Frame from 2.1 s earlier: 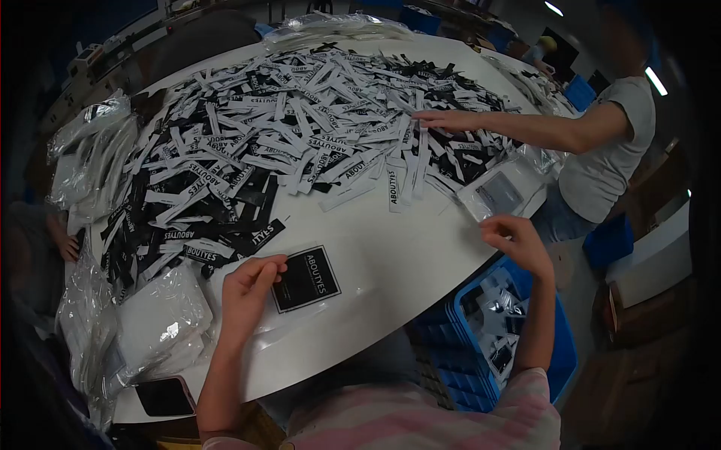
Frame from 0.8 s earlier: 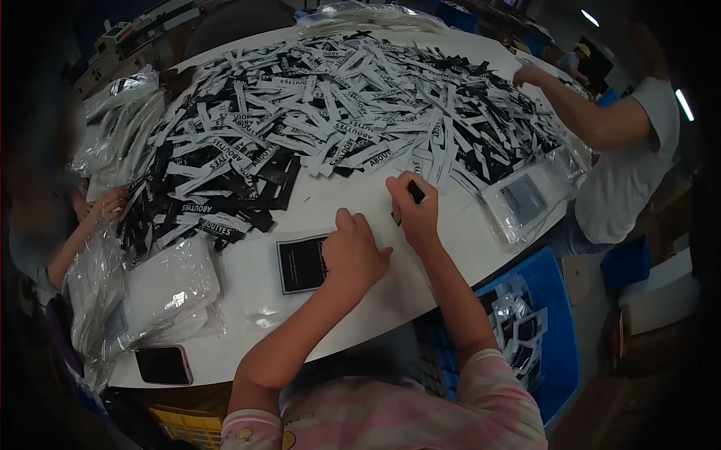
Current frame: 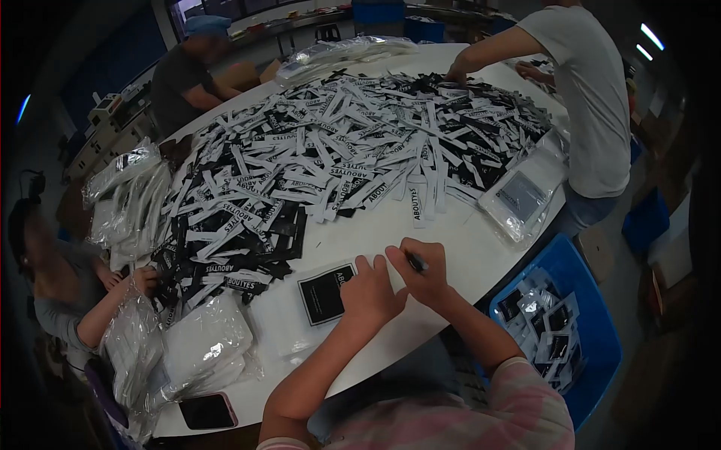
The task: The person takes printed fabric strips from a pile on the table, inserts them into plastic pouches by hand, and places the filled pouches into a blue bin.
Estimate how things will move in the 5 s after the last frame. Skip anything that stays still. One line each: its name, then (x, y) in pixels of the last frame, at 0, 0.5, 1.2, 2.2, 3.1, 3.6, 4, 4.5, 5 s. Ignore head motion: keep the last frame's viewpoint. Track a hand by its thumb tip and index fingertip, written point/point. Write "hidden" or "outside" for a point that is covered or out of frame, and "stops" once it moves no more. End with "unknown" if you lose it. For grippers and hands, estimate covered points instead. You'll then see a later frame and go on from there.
translucent pouch with black label: (333, 291) (328, 292) (333, 316) (330, 294) (324, 284) (318, 313) (328, 314) (355, 311) hidden
translucent pouch with black label: hidden hidden (343, 340) (353, 351) (353, 351) (353, 351) (353, 351) (353, 351) (359, 343)
bunch of printed fabric strips: (415, 262) (418, 265) (363, 301) (356, 265) (333, 270) (313, 318) (323, 313) hidden hidden
left hand: (403, 294)/(376, 263) (392, 279)/(366, 259) (350, 290)/(343, 302) (346, 309)/(317, 247) (341, 307)/(290, 246) (288, 289)/(291, 280) (308, 297)/(307, 295) (339, 312)/(336, 301) (424, 353)/(419, 318)
right hand: (390, 249)/(409, 266) (394, 258)/(408, 272) (347, 312)/(357, 290) (344, 271)/(344, 271) (344, 270)/(346, 242) (351, 318)/(331, 303) (345, 298)/(345, 290) (366, 305)/(365, 298) (559, 249)/(568, 238)

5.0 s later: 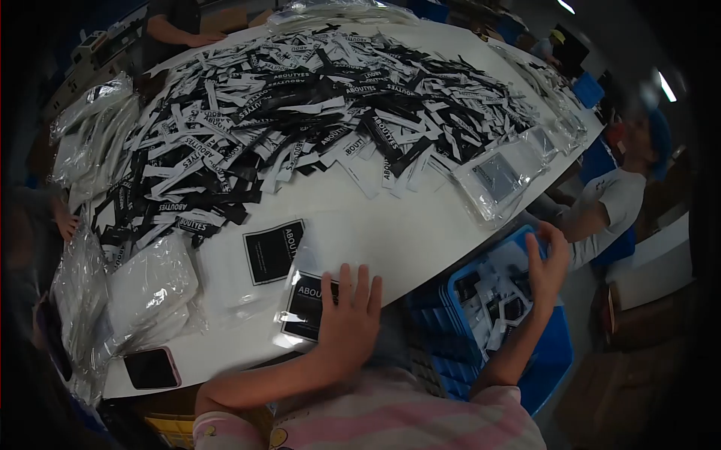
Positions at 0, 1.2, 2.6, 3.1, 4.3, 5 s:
translucent pouch with black label: (311, 301) (242, 221) (227, 242) (235, 199) (260, 215) (257, 218)
bunch of printed fabric strips: hidden (316, 129) (281, 207) (291, 190) (277, 190) (252, 222)
left hand: (380, 321)/(379, 281) (310, 229)/(283, 213) (269, 225)/(261, 234) (272, 223)/(249, 182) (275, 241)/(231, 182) (282, 237)/(224, 181)
right hand: (534, 235)/(543, 226) (312, 138)/(313, 124) (274, 223)/(279, 213) (278, 205)/(284, 188) (281, 197)/(288, 160) (274, 223)/(264, 205)

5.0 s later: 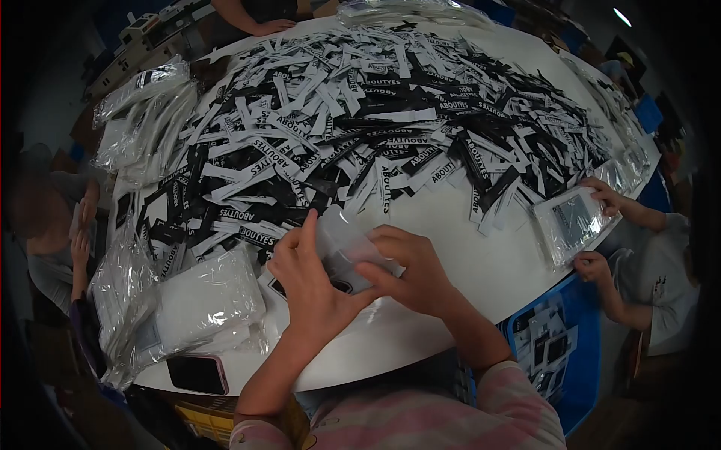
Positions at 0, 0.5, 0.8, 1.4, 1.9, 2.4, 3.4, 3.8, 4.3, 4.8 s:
translucent pouch with black label: (344, 253) (353, 274) (367, 288) (365, 289) (395, 285) hidden hidden hidden hidden hidden
translucent pouch with black label: (373, 280) (373, 280) (373, 280) (373, 280) (373, 280) (373, 280) (353, 270) (356, 270) (346, 274) (335, 287)
bunch of printed fabric strips: (341, 263) (356, 268) (366, 285) (387, 287) (403, 288) hidden hidden hidden hidden hidden
bunch of printed fabric strips: hidden hidden hidden hidden hidden hidden (466, 162) (491, 247) (503, 278) (435, 289)
left hand: (371, 278)/(313, 216) (318, 251)/(317, 236) (343, 273)/(339, 259) (352, 278)/(341, 276) (358, 285)/(365, 278) (379, 271)/(382, 259) (428, 271)/(398, 232) (433, 270)/(406, 240) (383, 268)/(377, 279) (399, 301)/(384, 311)
right hand: (367, 266)/(358, 246) (380, 246)/(377, 228) (375, 271)/(377, 263) (370, 280)/(370, 273) (415, 271)/(413, 271) (564, 290)/(568, 277) (447, 172)/(459, 160) (473, 228)/(485, 219) (484, 260)/(485, 269) (397, 315)/(408, 300)

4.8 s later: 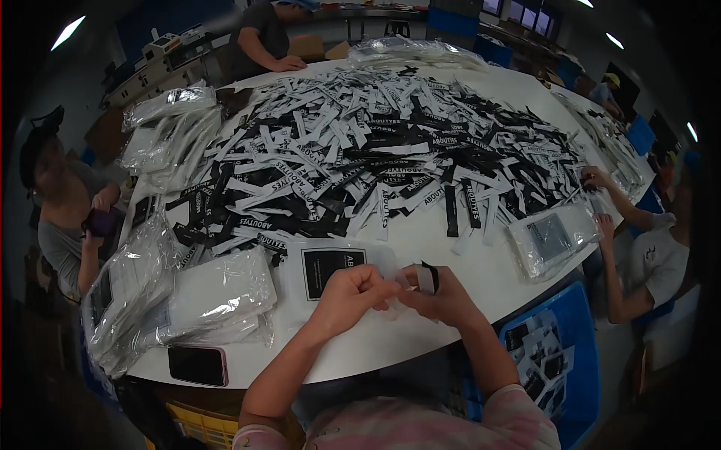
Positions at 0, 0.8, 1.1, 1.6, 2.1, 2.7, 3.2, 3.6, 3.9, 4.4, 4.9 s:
translucent pouch with black label: (341, 273) (372, 292) (371, 293) (370, 280) (358, 301) (386, 298) (395, 294) (463, 300) hidden hidden hidden
bunch of printed fabric strips: (424, 278) (457, 270) (429, 290) (380, 277) (355, 302) hidden hidden hidden hidden hidden hidden
bunch of printed fabric strips: hidden hidden hidden hidden hidden hidden hidden hidden hidden (454, 195) (463, 230)
left hand: (394, 286)/(381, 297) (386, 316)/(370, 244) (391, 316)/(367, 241) (388, 302)/(357, 233) (349, 283)/(345, 274) (379, 302)/(375, 290) (382, 296)/(380, 290) (402, 295)/(409, 288) (341, 278)/(344, 275) (405, 281)/(408, 269) (428, 276)/(405, 249)
right hand: (392, 298)/(402, 289) (449, 259)/(444, 261) (430, 289)/(437, 272) (387, 280)/(386, 265) (372, 308)/(368, 293) (398, 296)/(397, 290) (406, 295)/(409, 292) (482, 278)/(475, 284) (561, 288)/(566, 284) (441, 217)/(442, 206) (456, 218)/(460, 215)

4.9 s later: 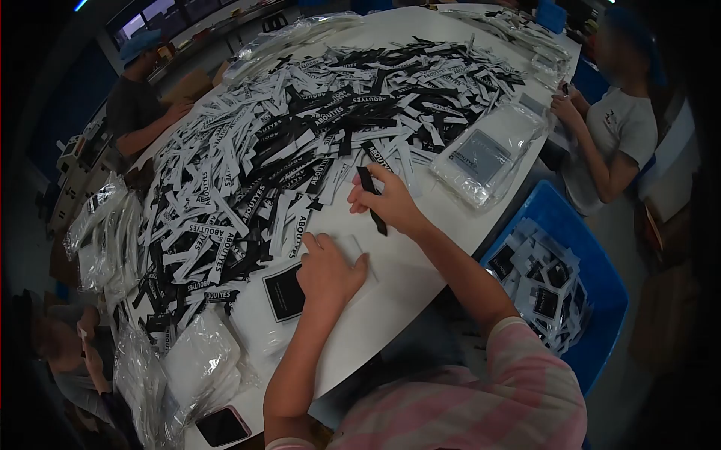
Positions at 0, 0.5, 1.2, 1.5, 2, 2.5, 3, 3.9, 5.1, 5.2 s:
translucent pouch with black label: (295, 288) (291, 291) (222, 316) (224, 321) (206, 340) (206, 338) (205, 327) (269, 308) (536, 284) hidden
bunch of printed fabric strips: (372, 200) (387, 237) (330, 276) (319, 268) (350, 253) (320, 292) (276, 288) (275, 308) hidden hidden
left hand: (360, 261)/(324, 246) (304, 278)/(310, 287) (308, 300)/(304, 312) (308, 311)/(297, 321) (304, 316)/(240, 268) (315, 321)/(253, 268) (305, 310)/(243, 264) (239, 294)/(243, 292) (298, 330)/(307, 321) (299, 337)/(307, 328)
right hand: (357, 193)/(361, 187) (364, 219)/(380, 235) (310, 304)/(324, 299) (307, 267)/(306, 263) (333, 234)/(317, 237) (315, 286)/(310, 270) (287, 304)/(270, 291) (289, 278)/(278, 266) (527, 230)/(521, 230) (530, 218)/(524, 218)

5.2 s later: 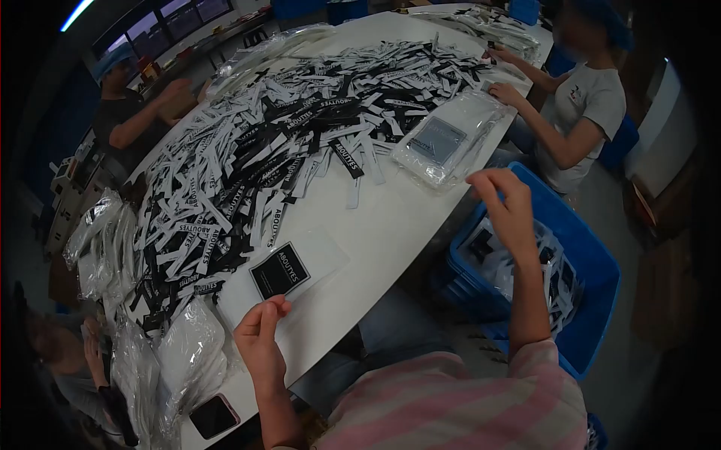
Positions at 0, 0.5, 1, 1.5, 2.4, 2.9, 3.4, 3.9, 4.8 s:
translucent pouch with black label: (283, 270) (283, 270) (283, 270) (263, 273) (260, 280) (271, 287) (285, 286) (285, 299) (307, 284)
bunch of printed fabric strips: hidden (333, 143) (357, 182) (365, 231) (314, 265) (304, 232) (290, 249) (283, 295) (305, 284)
left hand: (270, 306)/(277, 299) (258, 378)/(262, 371) (304, 292)/(298, 279) (312, 251)/(290, 248) (297, 306)/(284, 293) (308, 300)/(245, 250) (315, 297)/(254, 248) (272, 285)/(263, 271) (275, 282)/(279, 277)
right hand: (474, 180)/(471, 182) (336, 147)/(337, 143) (333, 182)/(349, 194) (337, 233)/(356, 236) (303, 265)/(296, 258) (311, 233)/(309, 224) (295, 256)/(296, 223) (305, 286)/(290, 279) (315, 264)/(320, 261)

